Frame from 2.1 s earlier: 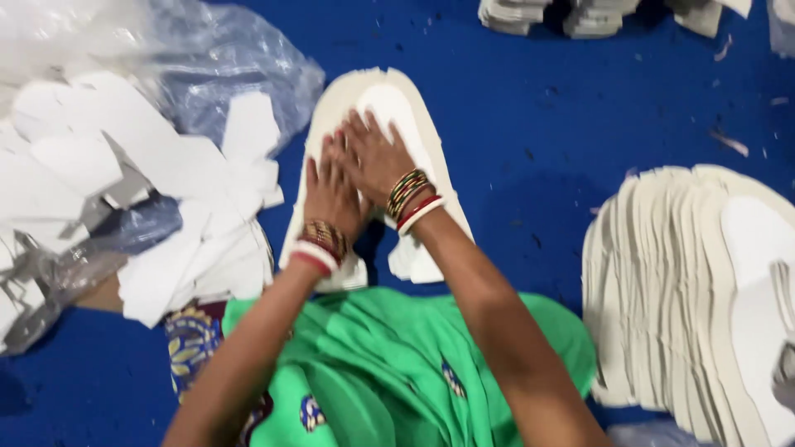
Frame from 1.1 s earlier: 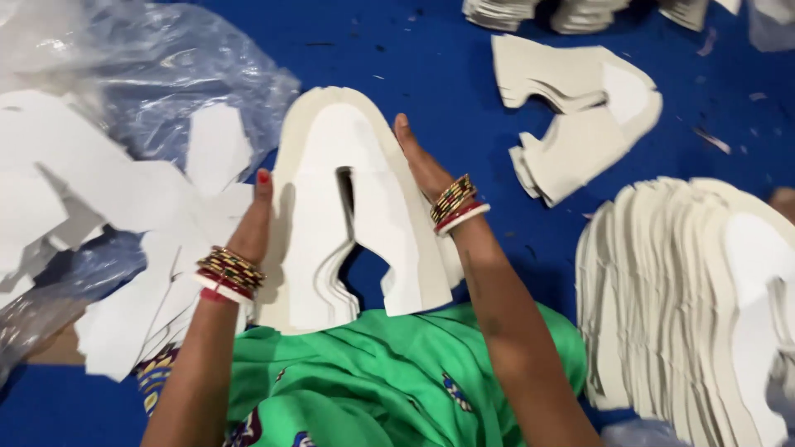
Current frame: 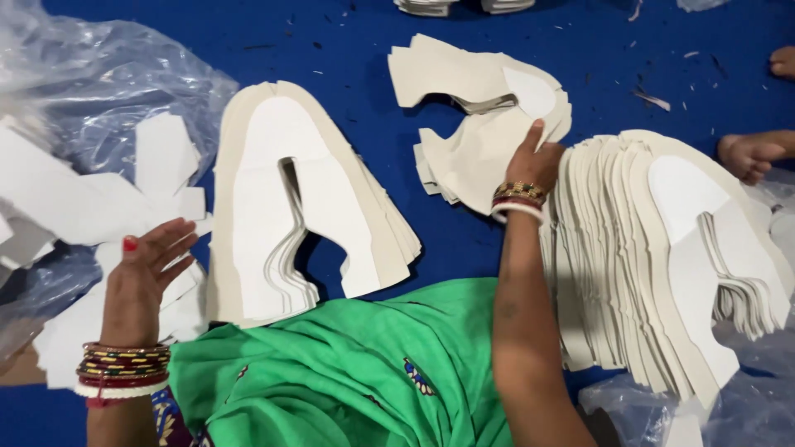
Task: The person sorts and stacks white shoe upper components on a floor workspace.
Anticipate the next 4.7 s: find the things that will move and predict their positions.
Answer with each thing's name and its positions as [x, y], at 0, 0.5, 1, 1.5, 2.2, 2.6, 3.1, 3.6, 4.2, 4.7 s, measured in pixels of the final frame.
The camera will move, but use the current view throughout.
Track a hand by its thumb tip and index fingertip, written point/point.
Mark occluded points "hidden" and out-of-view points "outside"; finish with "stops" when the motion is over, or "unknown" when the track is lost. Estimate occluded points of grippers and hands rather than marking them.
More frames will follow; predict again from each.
cream shoe upper with white toe patch: [494, 118] [481, 100] [434, 86] [270, 199] [265, 195] [273, 196] stops
white side lining piece: [68, 199] [68, 199] [68, 199] [68, 199] [68, 199] [68, 199] [68, 199] [72, 203] [47, 257] [35, 250]
left hand: [125, 235]/[180, 224] [135, 248]/[179, 233] [163, 227]/[129, 165] [217, 208]/[195, 178] [280, 263]/[192, 199] [278, 225]/[197, 165] [99, 196]/[87, 173] [43, 211]/outside outside outside/[15, 255]
right hand: [534, 118]/[535, 147] [509, 115]/[514, 135] [470, 76]/[479, 11] [308, 148]/[303, 117] [194, 140]/[186, 84] [231, 111]/[226, 67] [223, 164]/[213, 114] [214, 167]/[206, 117] [111, 361]/[63, 291] [61, 272]/[45, 246]

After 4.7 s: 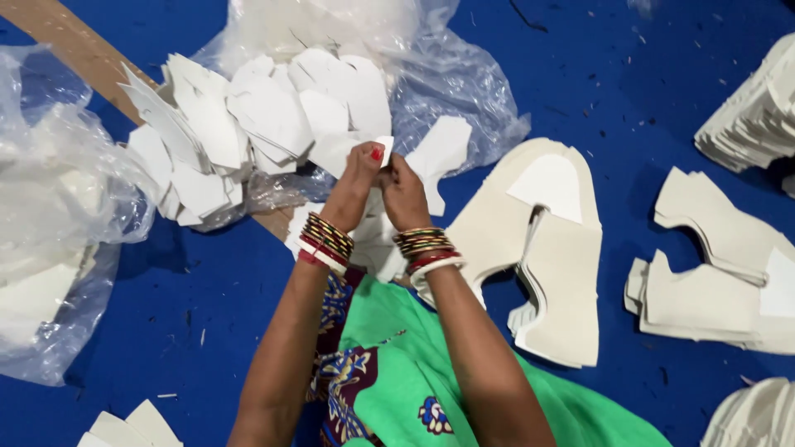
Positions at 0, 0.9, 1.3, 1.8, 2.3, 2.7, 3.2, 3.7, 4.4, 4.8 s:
white side lining piece: [379, 155] [532, 189] [519, 232] [533, 245] [534, 247] [534, 248] [505, 237] [499, 254] [498, 228] [494, 233]
left hand: [374, 158]/[382, 153] [496, 189]/[505, 144] [489, 230]/[499, 197] [493, 239]/[506, 207] [493, 242]/[506, 212] [492, 243]/[505, 212] [484, 241]/[489, 201] [465, 275]/[470, 257] [448, 257]/[458, 241] [442, 261]/[447, 250]
right hand: [382, 177]/[383, 157] [553, 193]/[550, 164] [544, 217]/[559, 182] [540, 216]/[556, 180] [539, 217]/[555, 181] [538, 216]/[554, 181] [506, 227]/[524, 191] [512, 227]/[524, 188] [509, 207]/[522, 169] [504, 210]/[517, 172]

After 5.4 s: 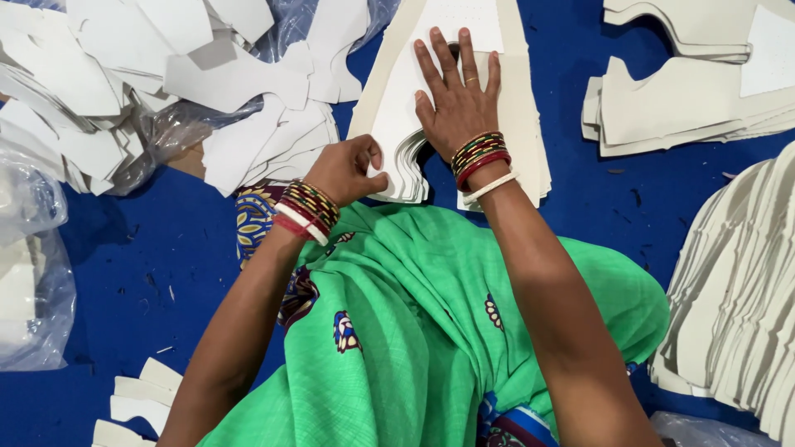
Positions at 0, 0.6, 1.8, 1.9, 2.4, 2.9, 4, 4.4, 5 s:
white side lining piece: [395, 130] [409, 145] stops
white side lining piece: [335, 35] [335, 35] [352, 16] [352, 19] outside [462, 41] [509, 106] stops
left hand: [385, 182]/[372, 169] [434, 157]/[407, 90] [362, 43]/[329, 22] [363, 47]/[323, 27] outside [483, 136]/[438, 24] [471, 36]/[485, 28] [456, 41]/[491, 40] [458, 45]/[492, 48]
right hand: [421, 94]/[418, 41] [419, 84]/[415, 34] [391, 79]/[398, 19] [392, 84]/[399, 22] [393, 81]/[396, 21] [443, 112]/[461, 58] [523, 114]/[537, 96] [523, 113]/[539, 92] [518, 118]/[538, 93]

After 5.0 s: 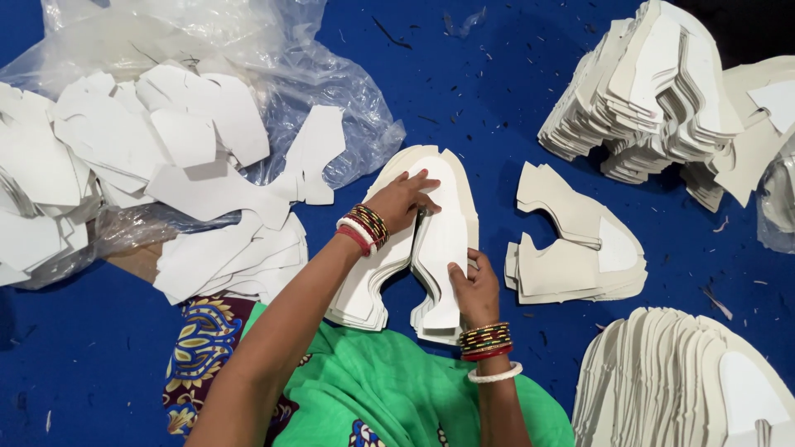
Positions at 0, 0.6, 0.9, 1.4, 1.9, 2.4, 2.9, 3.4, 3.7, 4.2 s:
left hand: [413, 205]/[436, 214] [430, 256]/[437, 205] [427, 253]/[434, 204] [427, 255]/[433, 205] [428, 256]/[435, 206] [435, 275]/[453, 239] [436, 293]/[446, 220] [440, 296]/[447, 213] [437, 290]/[448, 207] [437, 288]/[434, 206]
right hand: [450, 265]/[461, 250] [445, 258]/[464, 244] [442, 307]/[471, 252] [449, 315]/[445, 303] [443, 310]/[449, 302] [409, 306]/[457, 277] [420, 329]/[448, 301] [422, 320]/[450, 299] [422, 319]/[456, 302] [432, 322]/[450, 293]

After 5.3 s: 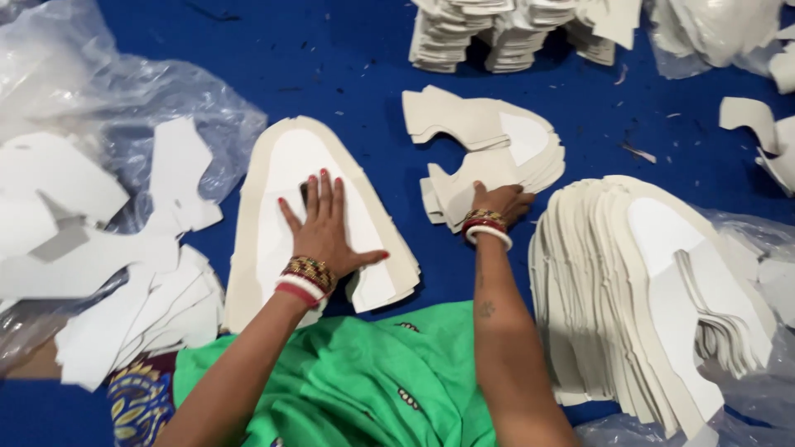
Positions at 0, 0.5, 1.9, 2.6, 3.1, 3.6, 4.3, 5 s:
cream shoe upper with perforated white toe patch: [494, 149] [487, 115] [275, 214] [300, 216] stops
white side lining piece: hidden hidden hidden [77, 278] [25, 292] [149, 347] [264, 260] [249, 287]
white side lining piece: [75, 264] [75, 264] [75, 264] [64, 282] [4, 298] [130, 360] [97, 301] [52, 318]
left hand: [388, 258]/[332, 178] [300, 181]/[268, 142] [288, 263]/[205, 196] [28, 308]/outside [1, 304]/outside [129, 349]/[128, 309] [31, 322]/outside [172, 297]/[133, 238]
right hand: [476, 184]/[521, 192] [488, 114]/[515, 74] [321, 267]/[341, 185] [379, 248]/[404, 214] [222, 350]/[215, 317] [165, 386]/[154, 329] [292, 262]/[293, 245] [281, 263]/[275, 242]

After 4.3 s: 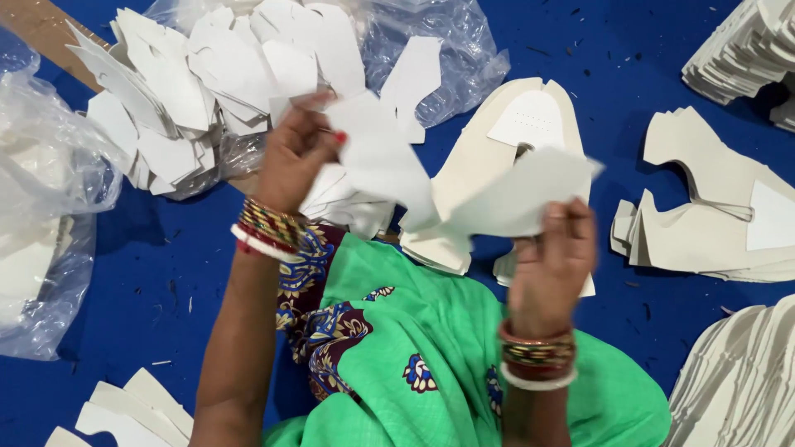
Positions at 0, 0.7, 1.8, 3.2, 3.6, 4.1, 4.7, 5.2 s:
white side lining piece: [522, 196] [497, 210] [482, 199] stops
white side lining piece: [376, 151] [326, 146] stops
left hand: [340, 140]/[331, 103] [432, 180]/[433, 119] [491, 183]/[492, 150] [495, 190]/[499, 153] stops
right hand: [548, 211]/[555, 198] [542, 207]/[540, 187] [534, 186]/[553, 152] [521, 192]/[542, 154] [519, 192]/[541, 154] [518, 193]/[541, 154] [516, 194]/[535, 154] [530, 197]/[552, 150]

